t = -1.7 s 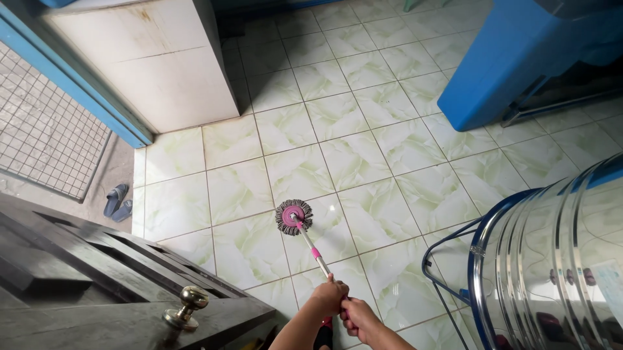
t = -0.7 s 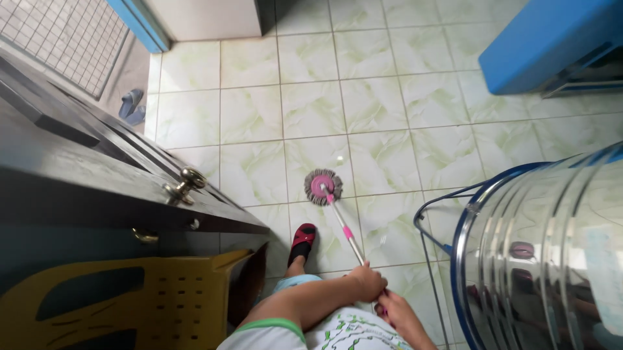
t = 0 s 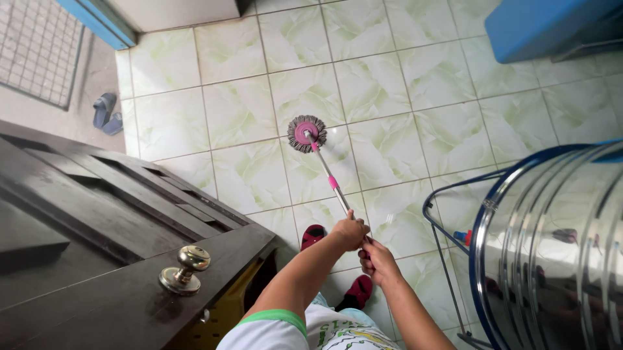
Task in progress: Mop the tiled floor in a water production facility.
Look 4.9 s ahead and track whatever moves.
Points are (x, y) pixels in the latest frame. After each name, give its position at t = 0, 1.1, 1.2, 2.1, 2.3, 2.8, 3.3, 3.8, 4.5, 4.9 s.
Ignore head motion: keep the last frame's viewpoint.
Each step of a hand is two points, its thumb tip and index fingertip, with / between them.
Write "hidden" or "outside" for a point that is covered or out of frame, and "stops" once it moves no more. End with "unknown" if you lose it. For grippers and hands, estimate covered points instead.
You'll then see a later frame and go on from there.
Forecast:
pink spin mop with metal handle: (333, 182) (372, 245) (369, 226) (388, 229) (403, 256) (390, 205) (379, 120) (401, 180) (383, 103) (358, 50)
left hand: (360, 242)/(362, 234) (387, 310)/(394, 294) (382, 287)/(390, 273) (401, 297)/(404, 283) (422, 331)/(422, 318) (406, 266)/(410, 256) (385, 181)/(393, 166) (424, 247)/(428, 226) (411, 162)/(408, 133) (379, 112)/(377, 88)

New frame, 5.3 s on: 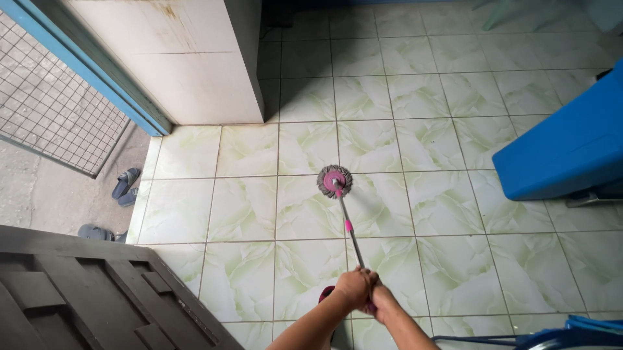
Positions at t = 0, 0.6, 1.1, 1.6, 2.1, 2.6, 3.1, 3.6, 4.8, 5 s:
pink spin mop with metal handle: (349, 226) (367, 316) (344, 244) (323, 188) (326, 277) (318, 292) (284, 180) (279, 233) (234, 160) (249, 169)
left hand: (366, 302)/(371, 280) outside (365, 326)/(371, 298) (340, 263)/(342, 234) outside outside (295, 247)/(302, 222) (297, 330)/(305, 298) (249, 222)/(260, 202) (263, 238)/(275, 216)
right hand: (368, 274)/(357, 281) outside (364, 295)/(359, 291) (337, 234)/(335, 230) (358, 349)/(349, 346) outside (303, 220)/(299, 225) (302, 292)/(294, 296) (255, 200)/(252, 200) (272, 214)/(269, 212)

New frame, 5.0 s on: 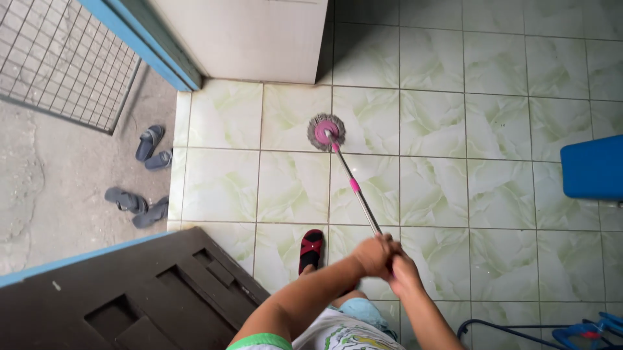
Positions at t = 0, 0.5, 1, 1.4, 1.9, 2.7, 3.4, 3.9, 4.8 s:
pink spin mop with metal handle: (354, 185) (384, 175) (379, 102) (370, 37) outside outside outside outside outside
left hand: (387, 280)/(397, 254) (415, 267)/(427, 239) (405, 175)/(415, 152) (395, 96)/(406, 77) (406, 18)/(414, 2) outside (447, 35)/(459, 31) (447, 28)/(462, 26) outside
right hand: (389, 247)/(381, 240) (411, 234)/(401, 232) (401, 155)/(394, 154) (394, 91)/(390, 92) (399, 23)/(396, 26) outside (450, 41)/(441, 45) (450, 32)/(444, 34) outside

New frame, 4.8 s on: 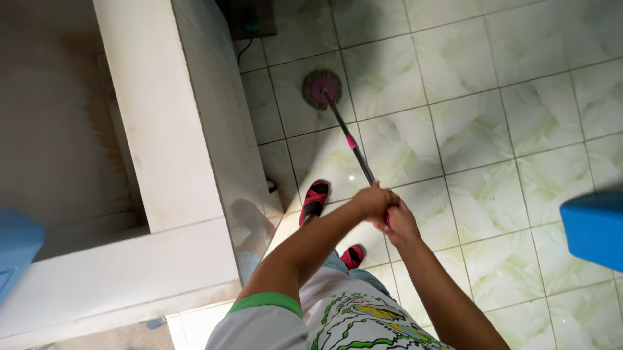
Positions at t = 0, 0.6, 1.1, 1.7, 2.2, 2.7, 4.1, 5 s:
pink spin mop with metal handle: (351, 142) (400, 238) (379, 124) (374, 112) (390, 152) (356, 39) (332, 107) (313, 156)
left hand: (381, 227)/(397, 204) (429, 347)/(451, 323) (396, 214)/(416, 190) (391, 205)/(406, 183) (425, 242)/(438, 221) (386, 118)/(401, 94) (390, 169)/(401, 142) (368, 226)/(379, 201)
right hand: (388, 204)/(384, 194) (438, 318)/(432, 308) (401, 193)/(402, 182) (395, 181)/(397, 172) (429, 223)/(423, 211) (385, 100)/(385, 91) (386, 142)/(381, 143) (369, 203)/(363, 202)

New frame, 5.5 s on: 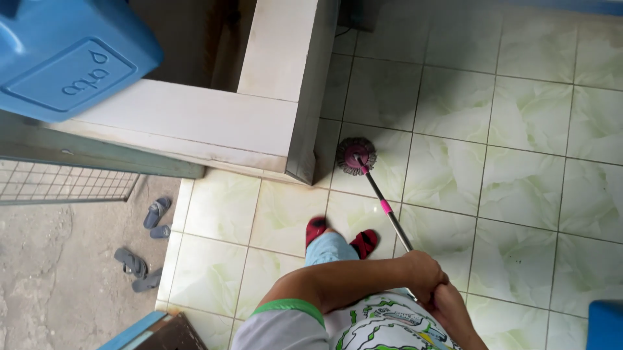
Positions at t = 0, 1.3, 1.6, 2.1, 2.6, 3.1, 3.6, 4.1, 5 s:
pink spin mop with metal handle: (386, 206) (339, 222) (349, 274) (374, 337) (399, 260) (416, 281) (440, 312) (459, 206) (474, 272)
left hand: (425, 308)/(440, 286) (333, 306)/(356, 286) outside outside (386, 343)/(410, 333) outside outside (443, 286)/(466, 274) outside
right hand: (428, 283)/(422, 277) (341, 281)/(343, 274) (356, 343)/(360, 330) outside (399, 324)/(397, 312) outside/(421, 346) outside (453, 265)/(454, 253) (491, 341)/(487, 332)

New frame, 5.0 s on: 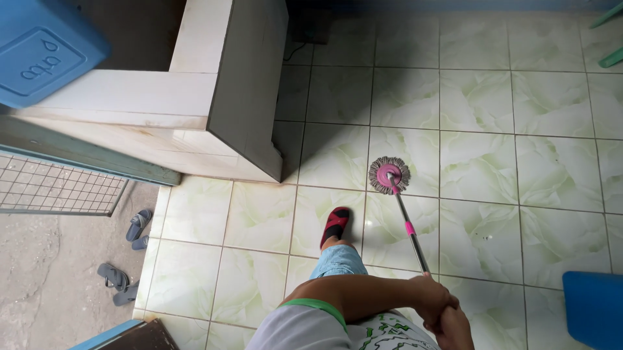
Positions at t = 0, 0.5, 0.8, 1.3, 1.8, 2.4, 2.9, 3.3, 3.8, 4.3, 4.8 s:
pink spin mop with metal handle: (409, 227) (412, 126) (414, 116) (436, 224) (436, 171) (435, 98) (475, 219) (468, 182) (476, 91) (470, 146) (425, 117)
left hand: (429, 330)/(453, 310) (421, 206)/(439, 193) (426, 189)/(439, 178) (469, 333)/(489, 311) (453, 258)/(476, 241) (448, 169)/(467, 155) (517, 327)/(535, 306) (478, 277)/(497, 264) (484, 157)/(499, 148) (512, 227)/(520, 206) (494, 170)/(486, 147)
right hand: (433, 293)/(430, 287) (428, 182)/(428, 174) (432, 167)/(431, 160) (477, 302)/(467, 304) (460, 237)/(456, 234) (456, 154)/(453, 148) (520, 301)/(507, 303) (490, 249)/(486, 244) (490, 143)/(488, 137) (506, 203)/(501, 203) (470, 152)/(467, 151)

